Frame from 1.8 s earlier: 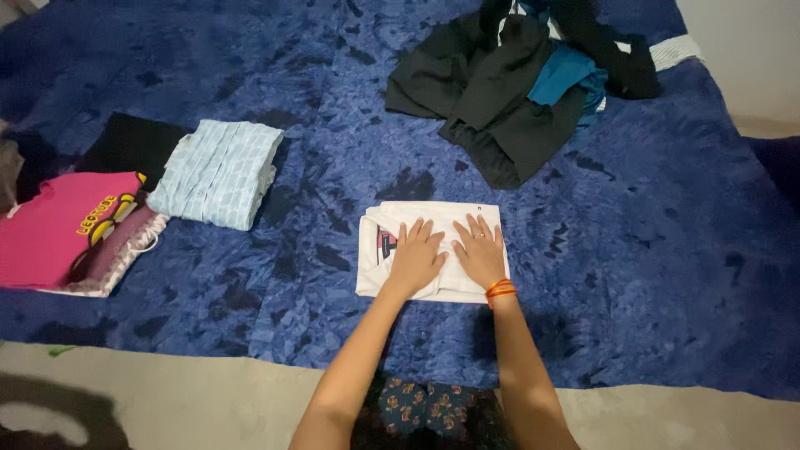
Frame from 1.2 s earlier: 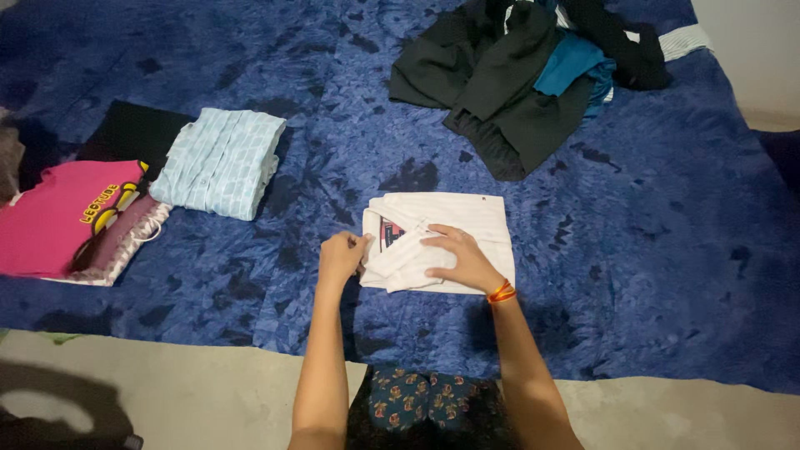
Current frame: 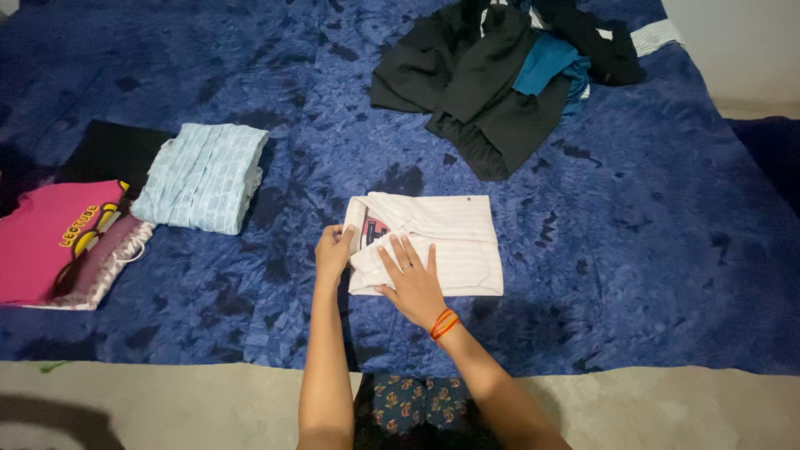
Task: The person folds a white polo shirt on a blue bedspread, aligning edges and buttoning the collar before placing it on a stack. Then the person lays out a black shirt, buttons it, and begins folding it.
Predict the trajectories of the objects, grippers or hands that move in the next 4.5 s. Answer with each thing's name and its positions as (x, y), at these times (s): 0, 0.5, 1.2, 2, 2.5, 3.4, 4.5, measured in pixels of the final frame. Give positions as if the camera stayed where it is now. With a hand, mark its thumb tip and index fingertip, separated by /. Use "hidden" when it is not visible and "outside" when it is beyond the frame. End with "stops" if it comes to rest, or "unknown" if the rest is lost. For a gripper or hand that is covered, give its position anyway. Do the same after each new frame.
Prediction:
left hand: (352, 228)/(345, 230) (381, 240)/(358, 217) (408, 259)/(396, 233) (376, 272)/(351, 271) (380, 268)/(357, 254) (344, 255)/(325, 232) (416, 233)/(390, 215)
right hand: (377, 289)/(380, 249) (382, 290)/(382, 250) (438, 244)/(435, 224) (438, 244)/(444, 222) (437, 247)/(443, 225) (435, 247)/(444, 225) (426, 226)/(448, 207)

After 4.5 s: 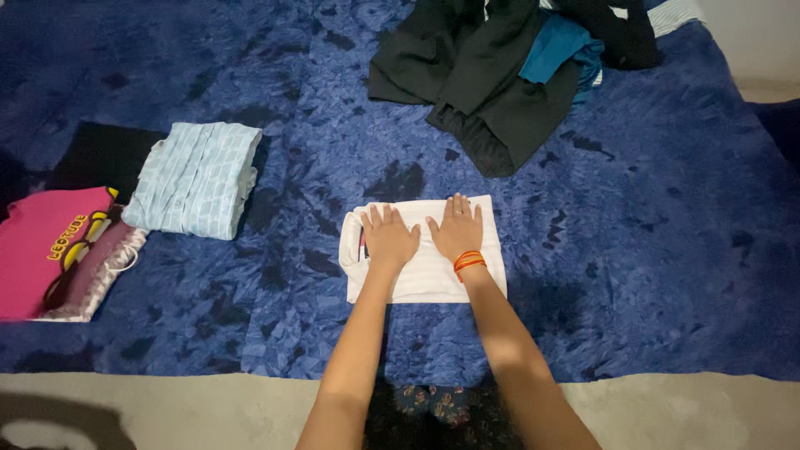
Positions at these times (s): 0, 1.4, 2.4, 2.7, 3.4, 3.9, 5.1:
white striped collared shirt: (424, 250) (425, 251) (425, 250) (395, 235) (397, 250) (416, 254) (433, 262)
left hand: (418, 227)/(391, 208) (370, 254)/(325, 248) (365, 272)/(356, 265) (323, 205)/(320, 201) (358, 243)/(333, 225) (377, 237)/(362, 215) (415, 229)/(417, 227)
right hand: (429, 219)/(452, 197) (468, 246)/(509, 221) (479, 222)/(488, 194) (457, 254)/(470, 242) (428, 231)/(441, 211) (450, 240)/(457, 217) (446, 229)/(448, 223)

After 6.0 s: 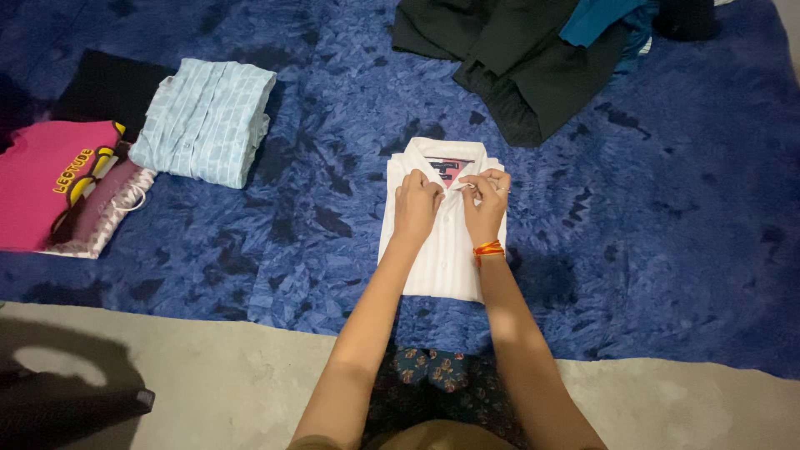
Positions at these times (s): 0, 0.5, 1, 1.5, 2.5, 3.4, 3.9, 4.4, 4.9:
right hand: (465, 188)/(462, 180) (457, 194)/(452, 187) (446, 192)/(445, 187) (444, 193)/(442, 183) (446, 191)/(442, 184) (453, 191)/(451, 189) (456, 189)/(453, 185) (454, 191)/(452, 187) (448, 189)/(450, 186)

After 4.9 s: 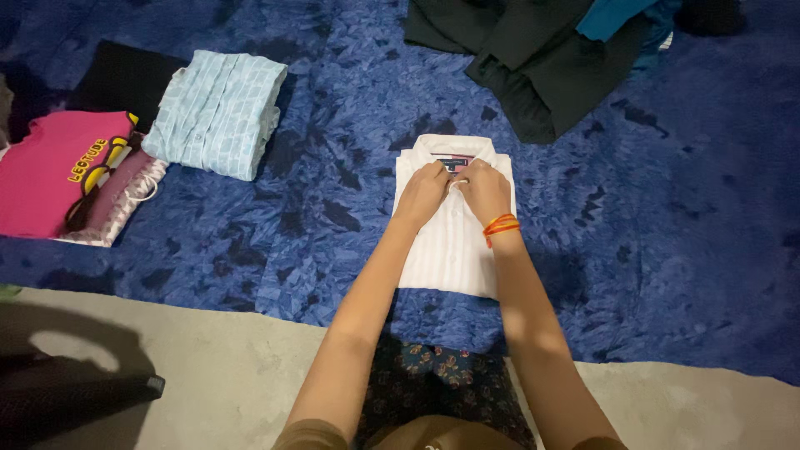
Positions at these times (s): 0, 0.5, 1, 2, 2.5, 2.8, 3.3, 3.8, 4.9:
left hand: (449, 183)/(447, 181) (445, 180)/(441, 181) (447, 184)/(445, 181) (449, 182)/(449, 169) (457, 181)/(459, 179) (455, 180)/(458, 180) (458, 182)/(465, 167) (451, 175)/(464, 171) (456, 172)/(454, 171)
right hand: (457, 181)/(459, 178) (457, 184)/(457, 177) (457, 182)/(456, 177) (462, 183)/(463, 180) (477, 178)/(474, 175) (475, 180)/(470, 176) (473, 179)/(469, 176) (465, 178)/(466, 173) (460, 180)/(461, 175)

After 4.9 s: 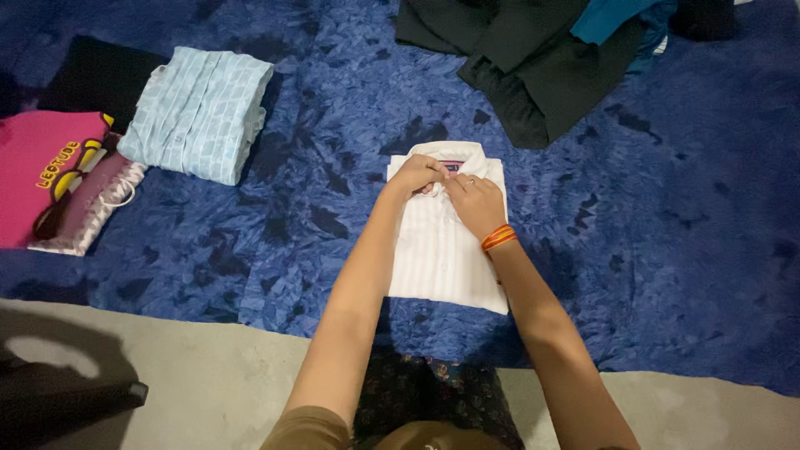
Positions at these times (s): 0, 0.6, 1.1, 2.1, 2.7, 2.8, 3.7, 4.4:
right hand: (448, 191)/(449, 185) (448, 193)/(451, 187) (447, 187)/(448, 182) (454, 189)/(457, 186) (451, 190)/(461, 172) (453, 191)/(463, 172) (448, 194)/(459, 177) (450, 198)/(460, 182)

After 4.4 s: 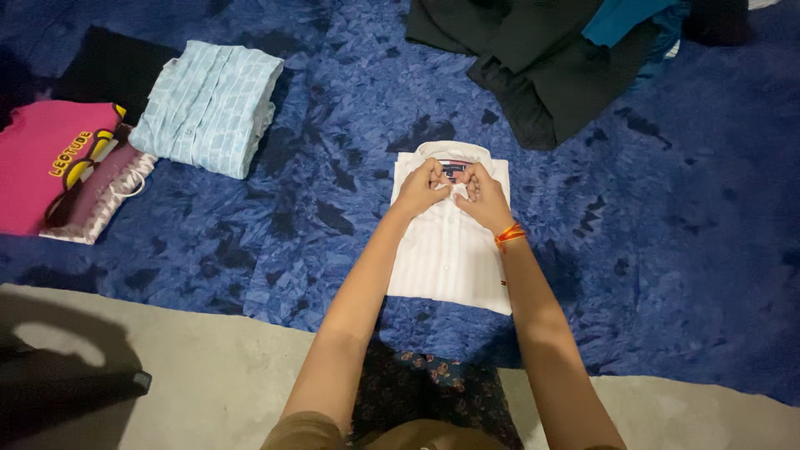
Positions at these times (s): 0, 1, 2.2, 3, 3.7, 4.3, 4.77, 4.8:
left hand: (448, 190)/(436, 180) (450, 191)/(436, 182) (442, 186)/(430, 183) (434, 188)/(445, 174) (418, 171)/(402, 154) (395, 167)/(392, 163) (406, 169)/(399, 154) (411, 171)/(403, 155)
right hand: (456, 198)/(466, 182) (452, 199)/(463, 185) (452, 202)/(451, 191) (465, 197)/(467, 172) (484, 181)/(497, 167) (497, 173)/(504, 176) (493, 173)/(511, 165) (493, 173)/(513, 164)

